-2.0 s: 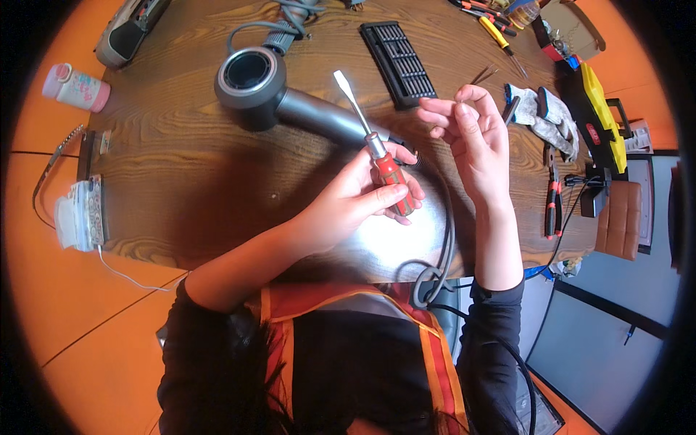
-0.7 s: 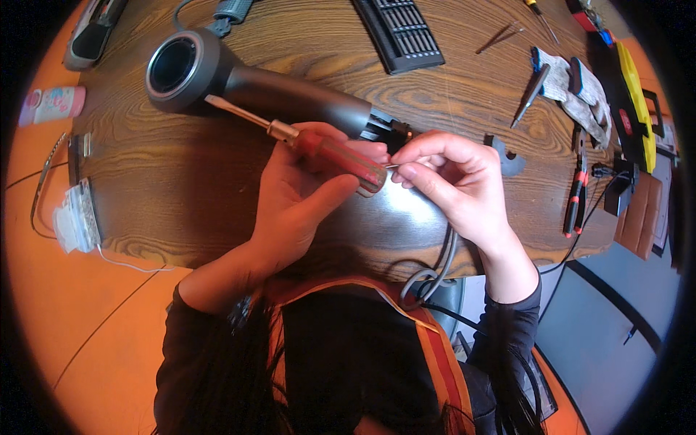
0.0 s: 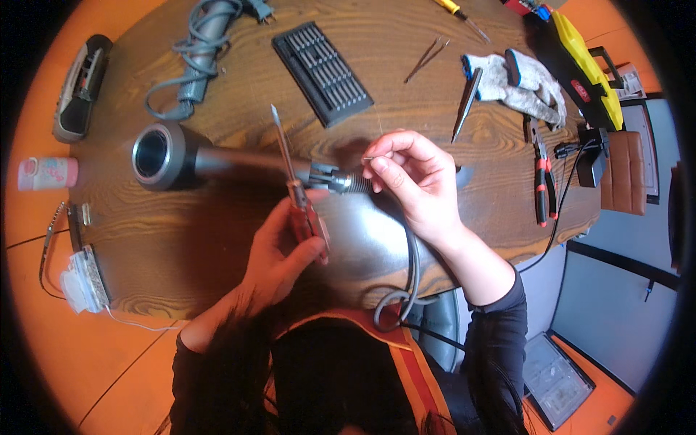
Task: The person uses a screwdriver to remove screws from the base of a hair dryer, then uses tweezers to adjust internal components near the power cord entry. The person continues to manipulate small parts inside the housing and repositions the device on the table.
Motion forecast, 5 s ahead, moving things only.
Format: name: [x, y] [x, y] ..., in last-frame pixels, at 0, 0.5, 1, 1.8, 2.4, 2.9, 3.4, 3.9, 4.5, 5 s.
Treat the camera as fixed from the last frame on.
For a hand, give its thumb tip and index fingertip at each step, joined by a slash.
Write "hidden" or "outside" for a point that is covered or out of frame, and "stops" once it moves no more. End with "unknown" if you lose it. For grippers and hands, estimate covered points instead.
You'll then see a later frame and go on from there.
red-handled flathead screwdriver: [299, 198] [491, 114] [494, 89] stops
slim dark gray precision screwdriver: [468, 103] [468, 103] [444, 112] [297, 124] [281, 148] [286, 157] [284, 158] [283, 158] [280, 139] [280, 146]
small silver screw: [368, 160] hidden hidden [412, 131] [383, 170] [374, 169] [373, 170] [370, 173] [364, 193] [364, 191]
left hand: [325, 243]/[322, 193] [484, 138]/[460, 132] [473, 85]/[454, 74] [298, 121]/[297, 105] [283, 149]/[272, 132] [302, 156]/[277, 140] [303, 157]/[276, 144] [314, 166]/[285, 141] [348, 187]/[310, 131] [341, 180]/[299, 132]
right hand: [376, 164]/[371, 151] [549, 103]/[546, 98] [545, 95]/[541, 90] [418, 130]/[408, 111] [393, 166]/[378, 158] [385, 171]/[381, 161] [385, 174]/[382, 166] [376, 184]/[375, 172] [365, 204]/[372, 189] [362, 203]/[369, 186]

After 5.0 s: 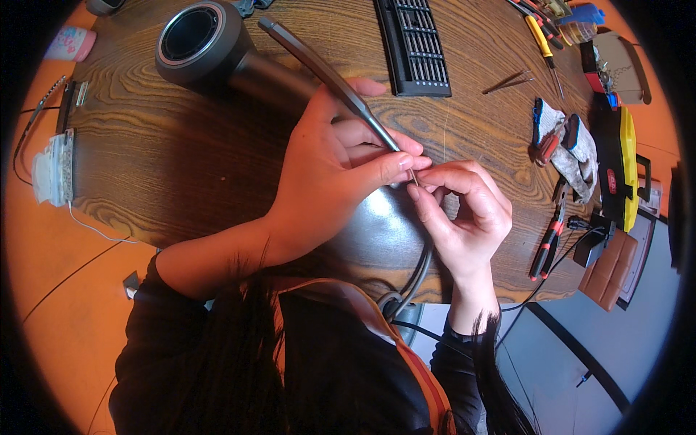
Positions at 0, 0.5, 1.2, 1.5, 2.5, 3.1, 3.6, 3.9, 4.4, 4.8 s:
slim dark gray precision screwdriver: [344, 90] [341, 105] [347, 96] [341, 94] [334, 113] [336, 102] [430, 174] [453, 226] [486, 210] [482, 194]
left hand: [402, 159]/[373, 86] [405, 154]/[390, 117] [407, 163]/[397, 128] [405, 167]/[397, 132] [403, 162]/[407, 149] [407, 171]/[406, 155] [395, 235]/[395, 224] [380, 244]/[385, 229] [402, 171]/[394, 156] [399, 160]/[389, 149]
right hand: [406, 190]/[425, 177] [411, 182]/[426, 179] [415, 184]/[429, 183] [412, 185]/[423, 182] [421, 179]/[435, 178] [414, 180]/[426, 178] [406, 233]/[484, 126] [406, 242]/[502, 191] [451, 213]/[556, 228] [450, 197]/[554, 225]

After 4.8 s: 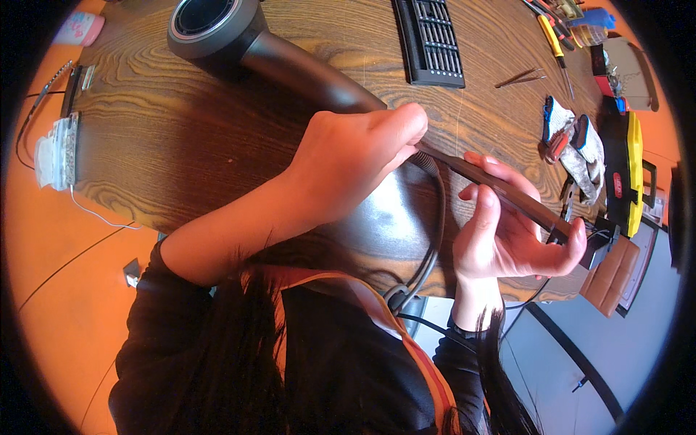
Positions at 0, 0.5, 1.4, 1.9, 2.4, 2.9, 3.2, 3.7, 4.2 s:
slim dark gray precision screwdriver: [495, 185] [509, 192] [526, 178] [525, 178] [524, 176] [502, 181] [500, 181] [498, 180] [503, 172]
left hand: [411, 148]/[402, 136] [420, 150]/[423, 135] [403, 129]/[407, 113] [406, 137]/[409, 130] [409, 141]/[417, 115] [404, 141]/[413, 114] [406, 141]/[415, 113] [391, 141]/[405, 118] [398, 145]/[402, 135]
right hand: [462, 187]/[568, 217] [490, 191]/[599, 229] [541, 184]/[614, 194] [542, 184]/[615, 195] [532, 179]/[610, 191] [497, 181]/[593, 207] [487, 181]/[590, 207] [471, 182]/[584, 211] [501, 178]/[596, 194]

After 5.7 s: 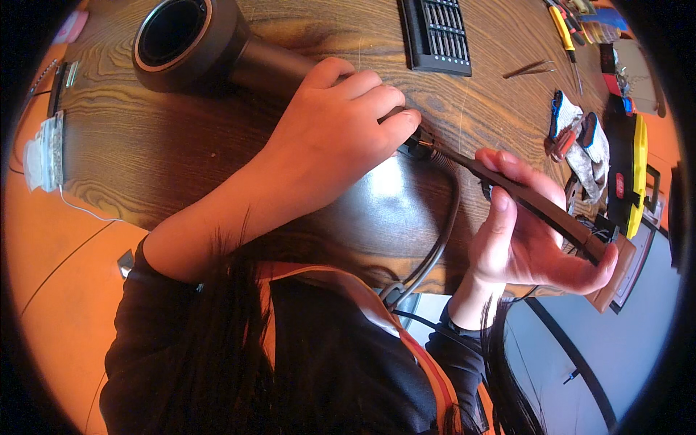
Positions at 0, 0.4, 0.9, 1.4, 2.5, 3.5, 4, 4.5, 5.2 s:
dark gray hair dryer with open handle base: [264, 66] [264, 67] [264, 67] [263, 67] [260, 65] [252, 115] [259, 121] [238, 109] [260, 191]
slim dark gray precision screwdriver: [524, 197] [528, 188] [528, 187] [531, 172] [527, 194] [416, 241] [417, 236] [447, 243] [505, 268]
left hand: [389, 130]/[403, 119] [390, 131]/[404, 118] [375, 146]/[407, 114] [377, 148]/[406, 115] [363, 141]/[402, 91] [359, 155]/[361, 128] [366, 157]/[375, 119] [336, 145]/[342, 110] [351, 201]/[363, 133]
right hand: [490, 180]/[617, 229] [489, 175]/[623, 231] [477, 165]/[624, 217] [494, 161]/[624, 193] [520, 206]/[591, 203] [410, 276]/[419, 262] [420, 258]/[423, 246] [444, 263]/[442, 255] [473, 243]/[457, 257]

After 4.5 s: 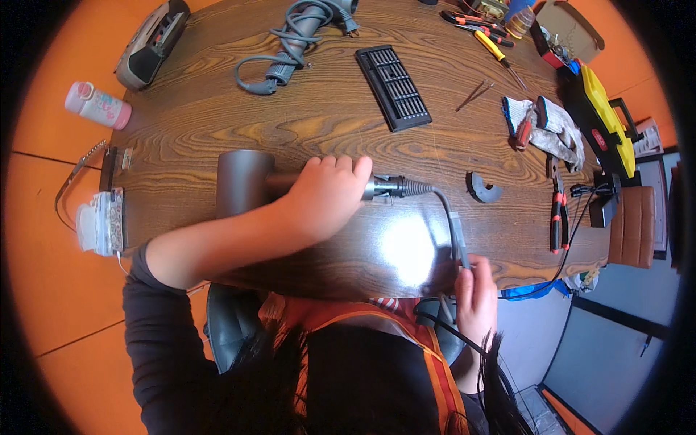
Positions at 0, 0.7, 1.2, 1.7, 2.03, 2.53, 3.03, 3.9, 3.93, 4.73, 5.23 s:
dark gray hair dryer with open handle base: [285, 185] [314, 226] [359, 345] [354, 381] [315, 401] [309, 413] [312, 431] [314, 428] [314, 428] [316, 423] [316, 418]
slim dark gray precision screwdriver: [461, 250] [493, 229] [471, 328] [442, 405] outside outside [384, 424] [382, 431] [382, 431] [388, 429] outside
small silver screw: hidden hidden hidden [415, 398] [354, 427] outside outside outside outside [358, 434] [359, 431]
left hand: [358, 201]/[355, 173] [372, 218]/[369, 176] [420, 340]/[432, 293] [399, 401]/[406, 371] [348, 421]/[324, 412] outside/[329, 426] outside/[337, 434] outside/[339, 434] outside/[339, 433] outside/[339, 429] [352, 433]/[337, 424]
right hand: [464, 266]/[461, 262] [460, 220]/[456, 238] [442, 319]/[441, 320] [416, 403]/[417, 389] outside [414, 433]/outside [387, 428]/[380, 422] outside/[377, 424] outside/[378, 426] [388, 429]/[390, 429] [397, 433]/outside

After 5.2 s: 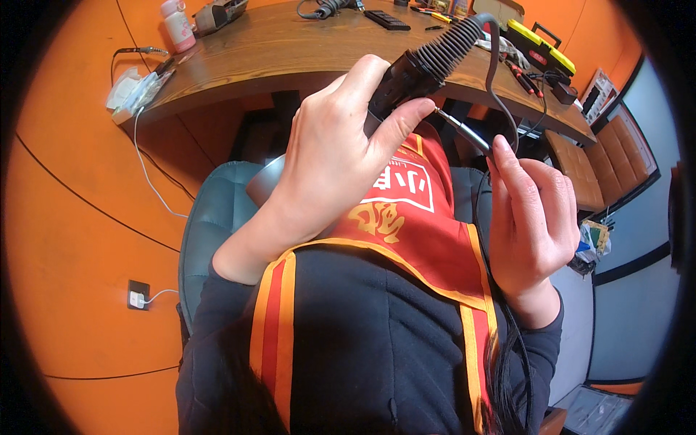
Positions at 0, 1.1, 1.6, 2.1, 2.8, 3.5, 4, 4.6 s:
dark gray hair dryer with open handle base: [353, 145] [384, 126] [390, 132] [392, 132] [404, 127] [404, 131] stops
slim dark gray precision screwdriver: [484, 148] [576, 154] [592, 405] [542, 122] [501, 104] [519, 133] [513, 142] [513, 151]
small silver screw: [435, 109] [409, 14] [404, 33] [436, 43] [442, 38] [444, 59] [434, 64] [438, 66]
left hand: [425, 106]/[394, 81] [399, 9]/[397, 25] [400, 28]/[396, 36] [428, 39]/[416, 42] [415, 40]/[424, 42] [428, 49]/[432, 45] [402, 40]/[424, 39] [399, 41]/[422, 37]
right hand: [501, 171]/[503, 141] [576, 170]/[545, 138] [466, 375]/[460, 337] [465, 71]/[482, 54] [453, 45]/[458, 38] [444, 75]/[454, 54] [434, 82]/[445, 68] [435, 83]/[450, 68]

